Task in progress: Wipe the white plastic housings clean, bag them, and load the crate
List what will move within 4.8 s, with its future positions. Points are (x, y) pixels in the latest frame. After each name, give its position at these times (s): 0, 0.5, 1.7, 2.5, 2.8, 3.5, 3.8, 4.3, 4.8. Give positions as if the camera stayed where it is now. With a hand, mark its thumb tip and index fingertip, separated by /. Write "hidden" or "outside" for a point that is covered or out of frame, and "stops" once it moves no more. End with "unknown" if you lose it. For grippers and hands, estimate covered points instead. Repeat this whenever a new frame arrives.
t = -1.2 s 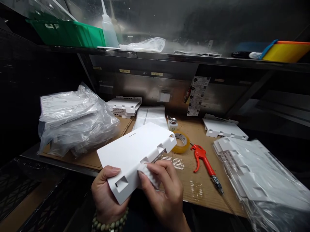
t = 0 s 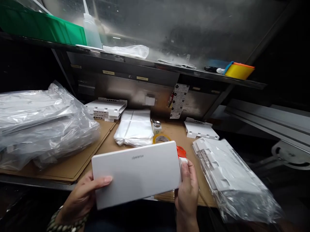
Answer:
white plastic housing: (136, 174) (131, 174) (101, 159) (111, 159) (117, 163) (120, 165) (120, 164) (126, 156) (117, 156)
small white wipe: (183, 163) (182, 170) (159, 122) (140, 149) (140, 160) (154, 154) (177, 140) (149, 162) (97, 200)
left hand: (108, 173)/(115, 164) (117, 180)/(118, 179) (96, 172)/(93, 166) (105, 175)/(107, 168) (110, 180)/(116, 172) (111, 181)/(115, 176) (109, 175)/(112, 172) (73, 166)/(91, 147) (104, 156)/(115, 147)
right hand: (184, 163)/(180, 160) (186, 166)/(180, 163) (158, 120)/(159, 121) (137, 146)/(138, 144) (132, 165)/(130, 161) (151, 150)/(150, 150) (175, 138)/(176, 137) (145, 165)/(144, 159) (109, 199)/(103, 193)

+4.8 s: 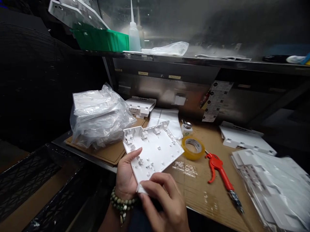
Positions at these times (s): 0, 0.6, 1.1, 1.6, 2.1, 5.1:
white plastic housing: (153, 151) (144, 154) (144, 158) (142, 162) (149, 173) hidden
small white wipe: (142, 189) (195, 162) (189, 162) (194, 161) (194, 143) (196, 148)
left hand: (143, 149)/(150, 143) (128, 157)/(131, 143) (123, 162)/(136, 144) (120, 168)/(131, 150) (130, 182)/(136, 159) (165, 133)/(164, 129)
right hand: (151, 191)/(147, 185) (194, 166)/(192, 160) (191, 168)/(189, 162) (196, 166)/(193, 161) (194, 144)/(190, 141) unknown

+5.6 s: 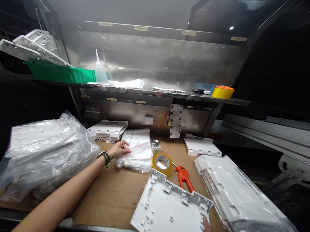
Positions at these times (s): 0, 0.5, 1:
white plastic housing: hidden (137, 199) (121, 196)
clear plastic bag: (137, 151) (139, 161) (134, 162)
left hand: (132, 147)/(131, 148) (145, 169)/(140, 156) (140, 167)/(134, 166)

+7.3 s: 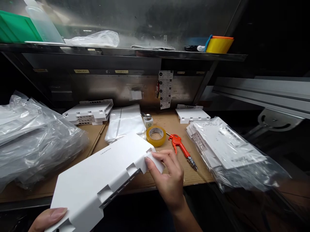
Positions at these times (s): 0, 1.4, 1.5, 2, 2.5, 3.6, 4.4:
white plastic housing: hidden (109, 184) (110, 183) (111, 180) (116, 173) (109, 167) hidden
small white wipe: (155, 161) (152, 170) (146, 175) (135, 181) (132, 188) (77, 216) outside
right hand: (150, 160)/(151, 157) (147, 171)/(147, 169) (142, 174)/(142, 170) (131, 179)/(130, 176) (128, 188)/(127, 186) (88, 217)/(78, 213) outside/(90, 227)

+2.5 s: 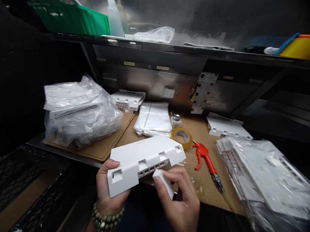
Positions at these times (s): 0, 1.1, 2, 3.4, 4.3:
white plastic housing: (144, 161) (142, 153) hidden (146, 162) (153, 148)
small white wipe: (163, 182) (120, 185) (127, 215) (216, 163) (190, 165)
left hand: (122, 162)/(125, 145) (131, 160)/(141, 144) unknown
right hand: (159, 180)/(160, 178) (126, 189)/(122, 183) (130, 211)/(130, 200) (219, 161)/(217, 158) (188, 166)/(190, 160)

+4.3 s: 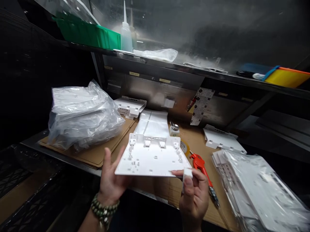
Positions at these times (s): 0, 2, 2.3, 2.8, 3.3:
white plastic housing: (153, 157) hidden (135, 174) (147, 174) (155, 167)
small white wipe: (187, 176) (181, 166) (183, 149) (182, 150) (179, 141)
right hand: (186, 177)/(187, 171) (182, 170)/(178, 165) (186, 153)/(184, 147) (182, 154)/(182, 148) (181, 146)/(183, 139)

